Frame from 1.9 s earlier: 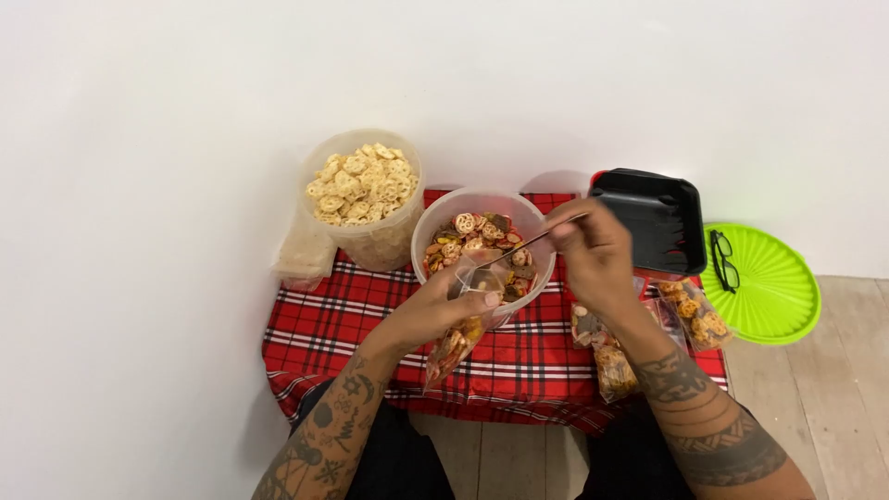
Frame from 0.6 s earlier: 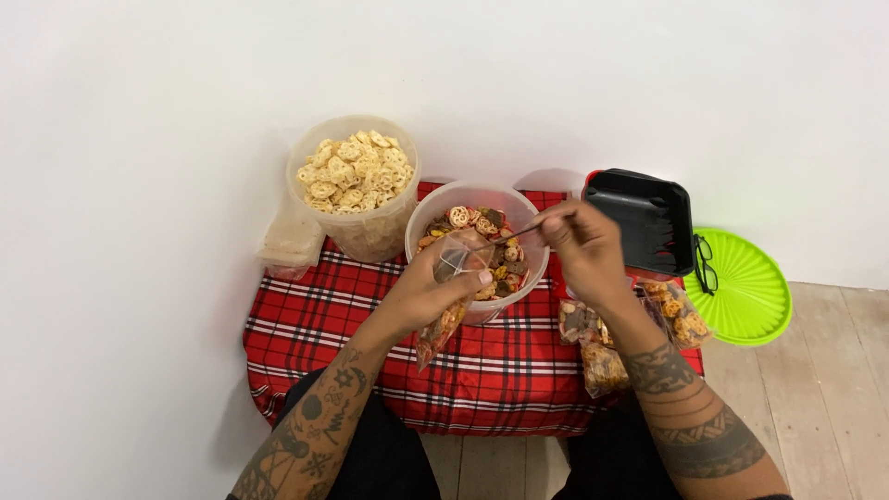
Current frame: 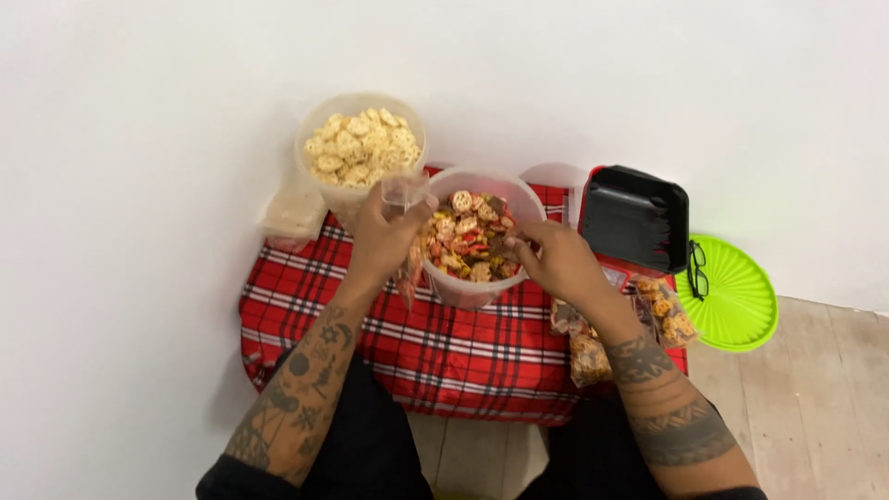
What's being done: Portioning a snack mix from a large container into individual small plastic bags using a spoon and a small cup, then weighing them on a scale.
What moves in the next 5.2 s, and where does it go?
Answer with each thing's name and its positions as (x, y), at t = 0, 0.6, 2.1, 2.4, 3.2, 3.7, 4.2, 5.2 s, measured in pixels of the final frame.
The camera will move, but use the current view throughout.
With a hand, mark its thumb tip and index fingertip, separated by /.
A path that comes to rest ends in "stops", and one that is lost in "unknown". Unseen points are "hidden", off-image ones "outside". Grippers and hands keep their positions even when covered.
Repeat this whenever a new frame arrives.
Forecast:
small clear zip bag of snack mix: (407, 239) (471, 218) (684, 193) (684, 193) (655, 188) (609, 170) (477, 146) (394, 219)
metal spoon: (508, 251) hidden hidden hidden (532, 237) (528, 245) (525, 253) (510, 241)
left hand: (440, 203)/(421, 188) (513, 213)/(463, 155) (661, 165)/(627, 154) (663, 167)/(627, 157) (683, 192)/(624, 172) (643, 209)/(603, 151) (503, 150)/(483, 116) (428, 231)/(403, 195)
right hand: (516, 243)/(513, 240) (512, 281)/(511, 243) (746, 176)/(764, 166) (747, 173)/(762, 162) (694, 200)/(710, 173) (648, 207)/(643, 189) (544, 263)/(537, 246) (529, 235)/(534, 227)

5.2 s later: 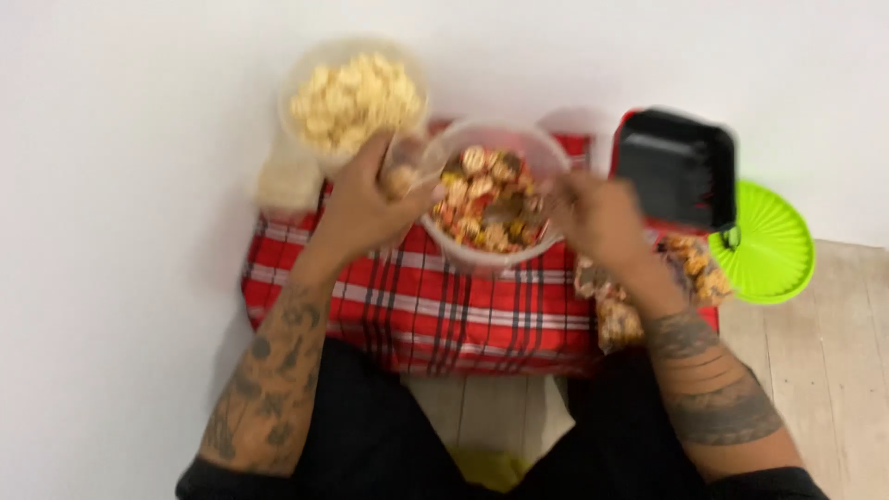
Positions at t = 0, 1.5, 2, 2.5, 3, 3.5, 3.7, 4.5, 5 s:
small clear zip bag of snack mix: (404, 181) (434, 181) (439, 193) (446, 198) (453, 209) (451, 217) (456, 235) (461, 242) (458, 244)
metal spoon: (528, 204) (499, 230) (540, 192) (545, 189) (591, 172) (531, 182) (525, 199) (540, 187) (546, 181)
left hand: (441, 194)/(412, 154) (464, 196)/(432, 138) (484, 196)/(454, 153) (491, 222)/(457, 159) (487, 240)/(457, 187) (501, 240)/(479, 189) (497, 237)/(498, 211) stops
right hand: (550, 198)/(555, 189) (512, 213)/(512, 211) (562, 178)/(559, 181) (580, 165)/(571, 168) (649, 152)/(631, 148) (580, 161)/(566, 160) (549, 205)/(542, 197) (592, 163)/(560, 173) (609, 153)/(577, 164)

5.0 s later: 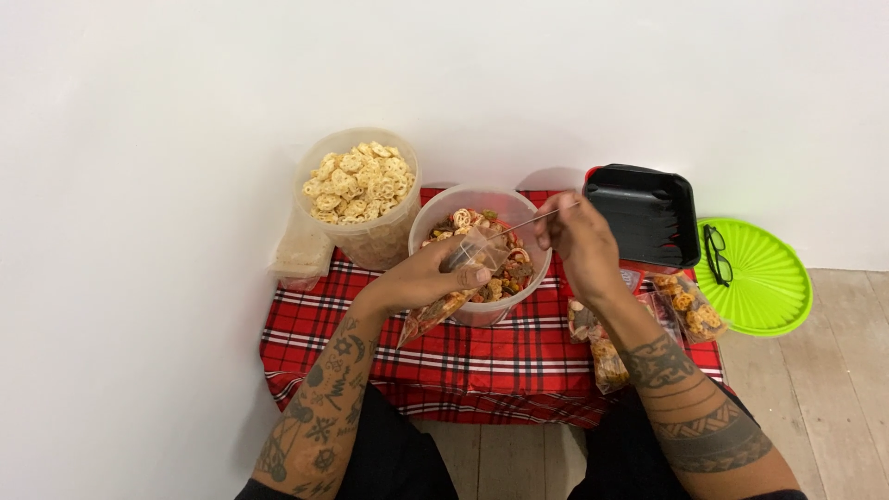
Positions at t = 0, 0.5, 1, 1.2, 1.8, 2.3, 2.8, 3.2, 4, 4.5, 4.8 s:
small clear zip bag of snack mix: (444, 289) (433, 279) (420, 266) (421, 264) (424, 265) (424, 265) (436, 253) (454, 258) (443, 293) (438, 297) (434, 287)
metal spoon: (520, 225) (546, 201) (509, 251) (511, 253) (501, 260) (509, 251) (560, 205) (543, 217) (516, 231) (498, 260) (543, 203)
left hand: (477, 274)/(485, 257) (471, 267)/(472, 244) (448, 259)/(444, 222) (445, 255)/(440, 221) (453, 256)/(449, 223) (454, 255)/(447, 228) (468, 272)/(436, 233) (490, 281)/(464, 240) (477, 285)/(482, 264) (479, 293)/(494, 257) (474, 283)/(475, 255)
right hand: (568, 196)/(544, 207) (621, 180)/(583, 182) (507, 235)/(521, 251) (518, 232)/(529, 255) (518, 238)/(528, 269) (525, 230)/(524, 254) (601, 184)/(577, 197) (586, 187)/(560, 205) (560, 220)/(551, 220) (505, 265)/(501, 259) (607, 190)/(593, 191)

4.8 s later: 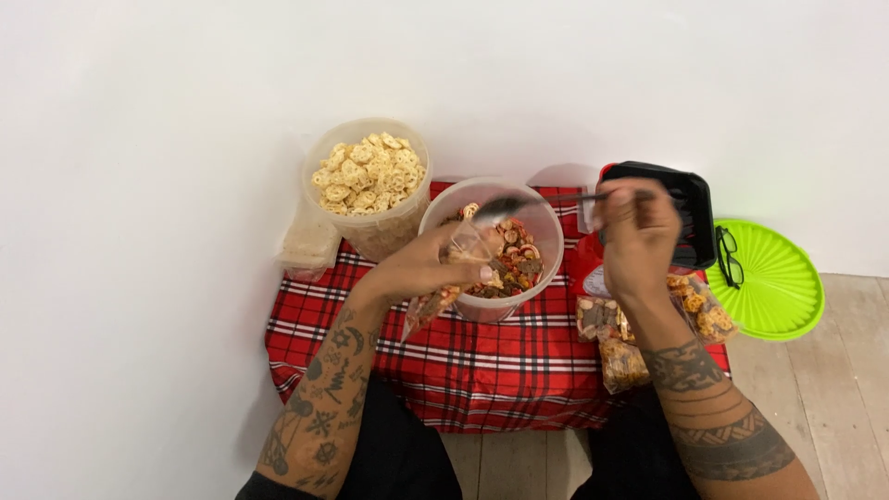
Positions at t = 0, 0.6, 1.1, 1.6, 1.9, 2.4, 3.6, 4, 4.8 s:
small clear zip bag of snack mix: (443, 282) (434, 263) (430, 265) (445, 269) (452, 275) (443, 243) (422, 260) (403, 229) (402, 235)
metal spoon: (556, 200) (522, 251) (533, 236) (574, 207) (562, 217) (575, 204) (503, 256) (501, 256) (535, 219)
left hand: (484, 279)/(485, 251) (468, 255)/(461, 221) (469, 253)/(461, 219) (483, 280)/(464, 251) (490, 281)/(467, 250) (477, 262)/(450, 237) (472, 238)/(441, 205) (410, 178)/(394, 158) (413, 178)/(401, 170)
right hand: (622, 188)/(608, 189) (524, 240)/(536, 258) (562, 207)/(550, 220) (625, 183)/(600, 193) (610, 187)/(583, 198) (619, 179)/(598, 192) (512, 243)/(512, 251) (503, 250)/(498, 254) (562, 200)/(558, 206)

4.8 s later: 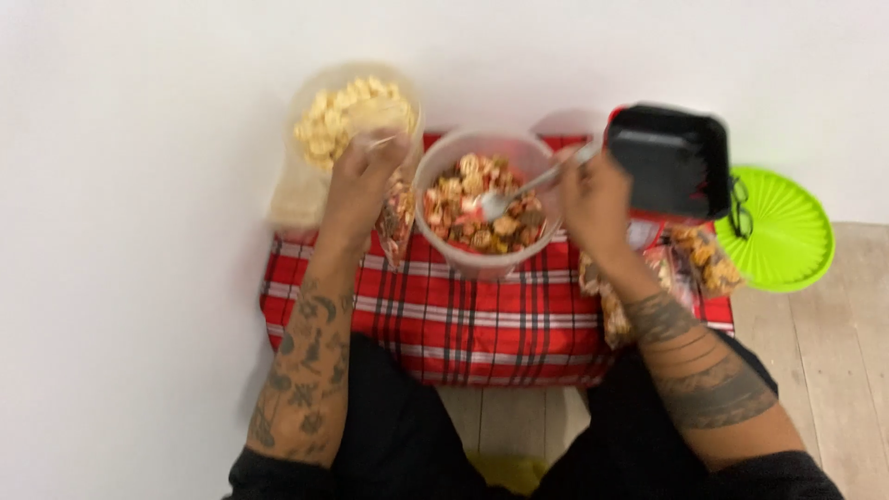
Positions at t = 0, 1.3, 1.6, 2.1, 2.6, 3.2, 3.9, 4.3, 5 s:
small clear zip bag of snack mix: (393, 201) (420, 235) (436, 255) (452, 248) (459, 256) (458, 256) (452, 247) (410, 214) (467, 192)
metal spoon: (535, 182) (559, 171) (563, 180) (534, 190) (521, 212) (530, 200) (589, 142) (517, 219) (523, 235)
left hand: (402, 138)/(391, 131) (469, 231)/(446, 211) (485, 252)/(474, 240) (479, 247)/(491, 235) (498, 254)/(501, 239) (500, 252)/(503, 237) (487, 233)/(489, 221) (438, 167)/(430, 157) (522, 206)/(463, 139)
right hand: (564, 161)/(559, 168) (604, 141)/(584, 149) (612, 142)/(589, 154) (575, 177)/(558, 180) (533, 206)/(523, 213) (552, 182)/(541, 195) (670, 139)/(643, 143) (525, 215)/(526, 209) (497, 244)/(509, 210)

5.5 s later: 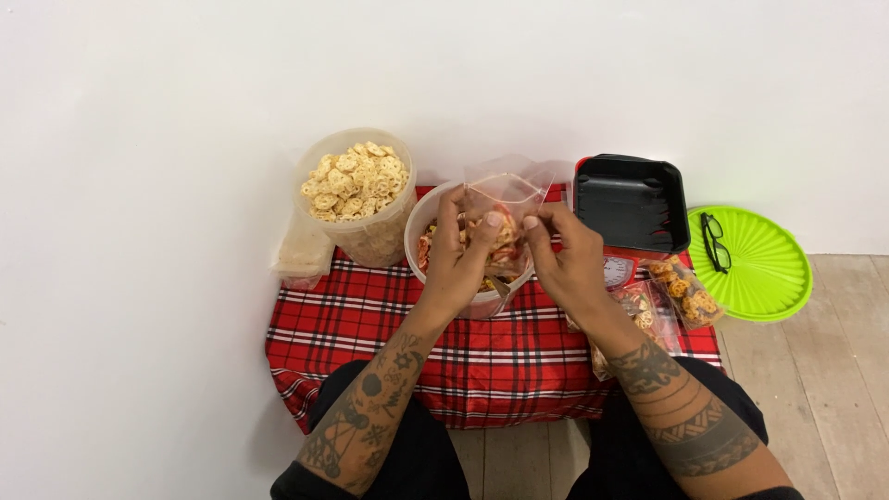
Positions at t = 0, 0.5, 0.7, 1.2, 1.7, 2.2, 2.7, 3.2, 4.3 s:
small clear zip bag of snack mix: (501, 225) (534, 202) (576, 183) (695, 149) (626, 179) (628, 190) (628, 190) (629, 192) (553, 165)
left hand: (496, 220)/(486, 187) (519, 207)/(516, 185) (544, 223)/(528, 178) (697, 207)/(660, 147) (651, 173)/(608, 164) (622, 176)/(583, 172) (616, 174)/(582, 173) (619, 173)/(584, 173) (585, 167)/(544, 133)
right hand: (530, 217)/(522, 218) (572, 190)/(561, 192) (612, 178)/(600, 182) (738, 149)/(728, 148) (645, 174)/(645, 164) (657, 171)/(679, 161) (661, 169)/(676, 160) (654, 171)/(670, 165) (572, 212)/(573, 189)

